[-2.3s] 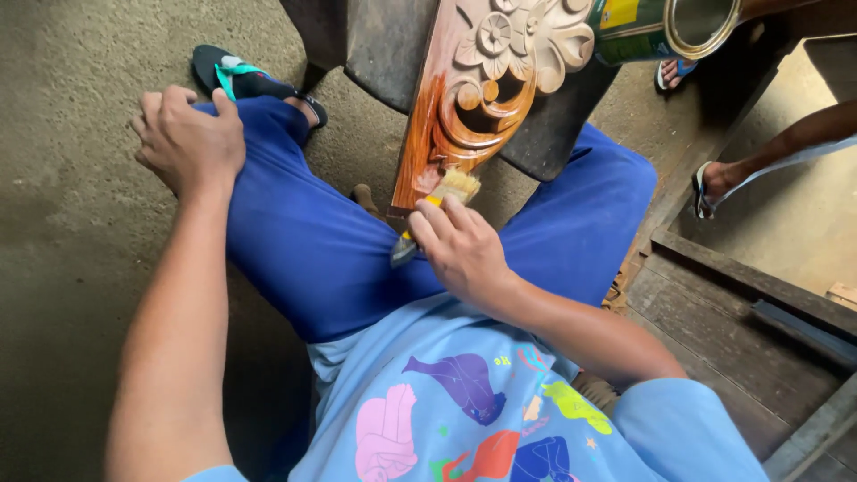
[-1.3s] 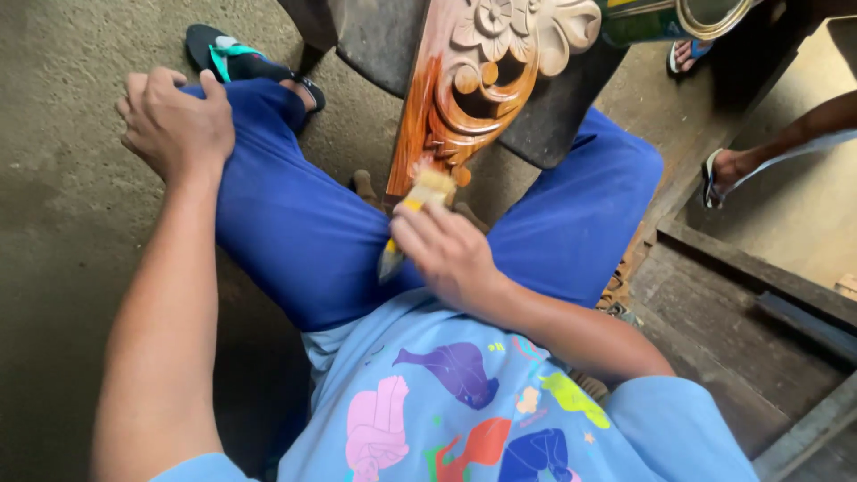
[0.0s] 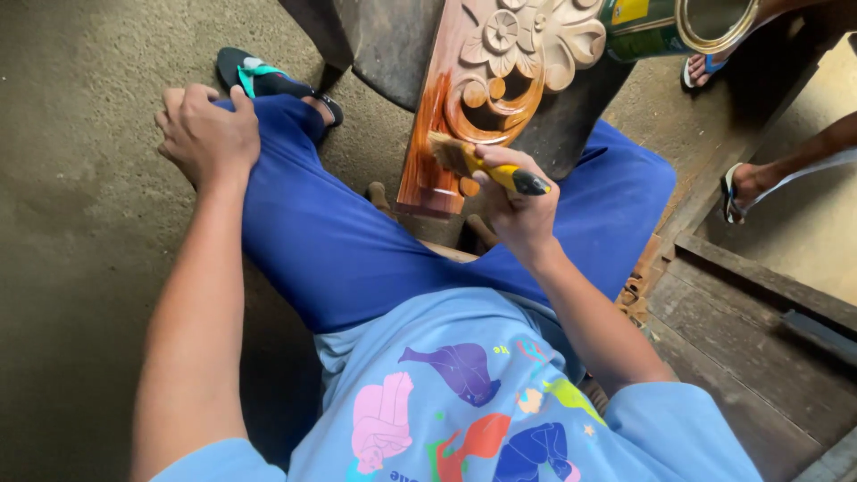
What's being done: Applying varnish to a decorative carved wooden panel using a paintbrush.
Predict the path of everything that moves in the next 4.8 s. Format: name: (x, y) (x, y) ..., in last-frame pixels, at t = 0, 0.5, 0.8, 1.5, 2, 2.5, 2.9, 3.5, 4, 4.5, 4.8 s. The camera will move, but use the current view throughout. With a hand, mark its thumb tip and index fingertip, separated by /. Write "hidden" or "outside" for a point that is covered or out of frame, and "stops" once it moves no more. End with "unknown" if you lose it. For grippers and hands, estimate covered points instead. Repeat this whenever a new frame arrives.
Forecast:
yellow-handled paintbrush: (487, 165) (462, 200) (448, 199) (477, 210) (475, 184) (577, 218) outside outside outside outside (497, 227)
left hand: (235, 89)/(219, 101) (234, 90)/(218, 102) (237, 93)/(216, 100) (235, 89)/(223, 102) (234, 96)/(221, 107) (249, 109)/(241, 105) (566, 113)/(588, 64) (632, 49)/(674, 9) (639, 47)/(673, 7) (569, 48)/outside (326, 124)/(324, 102)
right hand: (479, 172)/(486, 162) (453, 209)/(465, 193) (435, 208)/(447, 193) (471, 217)/(472, 199) (476, 190)/(481, 183) (575, 224)/(584, 214) outside outside outside outside (491, 238)/(484, 231)

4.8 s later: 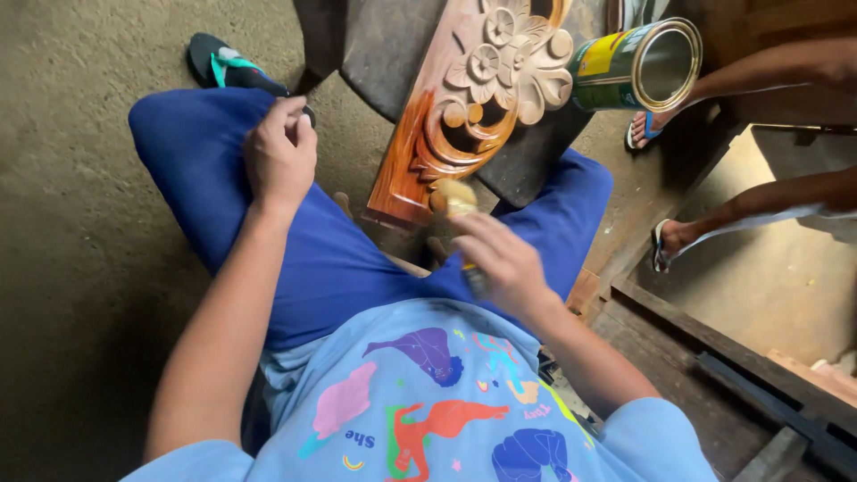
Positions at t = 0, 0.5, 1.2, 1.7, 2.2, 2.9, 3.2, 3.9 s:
yellow-handled paintbrush: (465, 237) (403, 218) (385, 241) (394, 229) (454, 217) (475, 152) (472, 125) (462, 127)
left hand: (303, 121)/(305, 100) (312, 106)/(312, 94) (313, 107)/(311, 97) (315, 110)/(314, 97) (324, 120)/(322, 109) (346, 142)/(341, 134) stops
right hand: (458, 247)/(453, 240) (393, 232)/(390, 227) (371, 255)/(370, 253) (378, 240)/(375, 231) (449, 212)/(446, 197) (458, 158)/(465, 141) (464, 127)/(467, 124) (445, 126)/(459, 119)

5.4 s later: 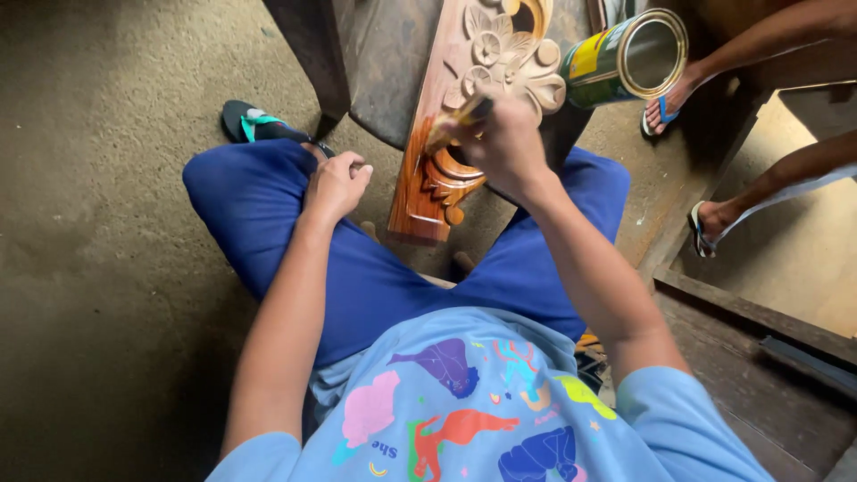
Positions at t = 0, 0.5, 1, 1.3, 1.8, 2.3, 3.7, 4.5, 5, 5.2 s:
yellow-handled paintbrush: (458, 122) (475, 151) (500, 111) (536, 139) (503, 134) (528, 131) (515, 123) (541, 131) (526, 160) (568, 146)
left hand: (369, 169)/(364, 165) (367, 174)/(362, 167) (367, 172)/(363, 168) (368, 171)/(363, 164) (368, 169)/(362, 164) (368, 172)/(364, 168) (371, 174)/(363, 174) (364, 167)/(357, 165) (367, 166)/(368, 166) (374, 182)/(383, 187)
right hand: (442, 122)/(471, 123) (473, 163)/(478, 144) (485, 117)/(491, 98) (529, 149)/(535, 132) (506, 140)/(499, 132) (526, 137)/(524, 127) (509, 125)/(526, 124) (534, 120)/(545, 134) (517, 159)/(535, 158) (559, 151)/(559, 153)

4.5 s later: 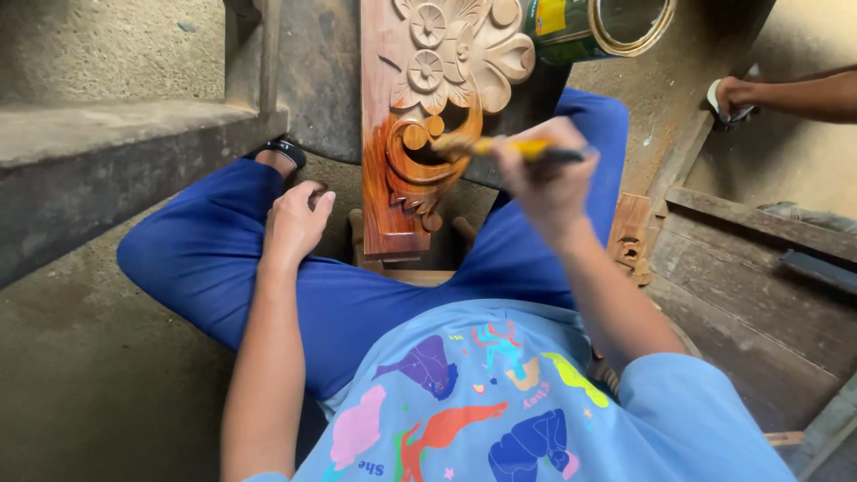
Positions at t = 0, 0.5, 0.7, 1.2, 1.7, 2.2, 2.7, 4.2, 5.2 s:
yellow-handled paintbrush: (509, 149) (497, 185) (541, 168) (505, 182) (520, 198) (530, 213) outside outside (433, 47)
left hand: (329, 192)/(323, 186) (332, 193)/(333, 189) (343, 208)/(355, 206) (354, 209)/(361, 209) (376, 247)/(374, 223) (380, 254)/(377, 231) (426, 210)/(419, 165) (548, 90)/(589, 25) (187, 225)/(136, 232)
right hand: (499, 136)/(514, 151) (486, 185)/(507, 182) (532, 174)/(532, 177) (511, 190)/(502, 190) (518, 199)/(524, 199) (527, 215)/(535, 204) outside outside (421, 54)/(418, 38)

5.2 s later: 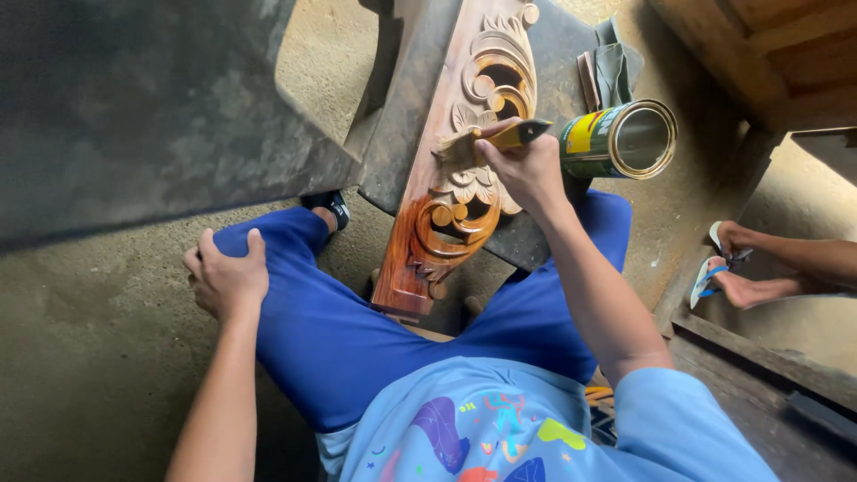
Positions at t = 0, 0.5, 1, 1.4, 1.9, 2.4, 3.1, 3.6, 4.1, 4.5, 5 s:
yellow-handled paintbrush: (489, 141) (507, 131) (476, 140) (484, 116) (456, 177) (444, 237) (461, 281) (506, 183) (476, 207) (448, 188) (449, 177)
left hand: (255, 238)/(212, 235) (248, 246)/(217, 256) (242, 243)/(209, 249) (240, 243)/(206, 243) (238, 247)/(204, 245) (238, 247)/(202, 249) (242, 244)/(211, 242) (230, 235)/(221, 240) stops
right hand: (479, 144)/(480, 133) (494, 126)/(500, 119) (457, 133)/(469, 126) (461, 117)/(472, 108) (451, 173)/(464, 165) (430, 250)/(446, 236) (450, 286)/(453, 270) (495, 193)/(501, 177) (491, 226)/(484, 211) (453, 193)/(460, 187) (449, 190)/(484, 181)

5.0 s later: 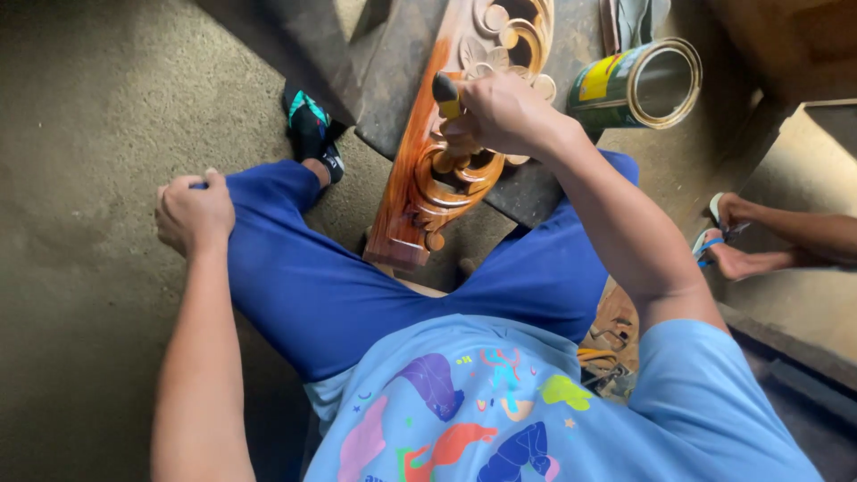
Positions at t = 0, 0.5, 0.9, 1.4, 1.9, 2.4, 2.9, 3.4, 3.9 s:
yellow-handled paintbrush: (451, 111) (459, 108) (446, 110) (459, 177) (437, 175) (420, 175) (480, 79) (441, 57) (448, 52)
right hand: (450, 126)/(489, 116) (459, 120)/(451, 112) (441, 127)/(461, 110) (463, 190)/(450, 183) (433, 183)/(432, 188) (422, 180)/(415, 184) (462, 85)/(485, 70) (419, 65)/(452, 62) (425, 58)/(456, 54)

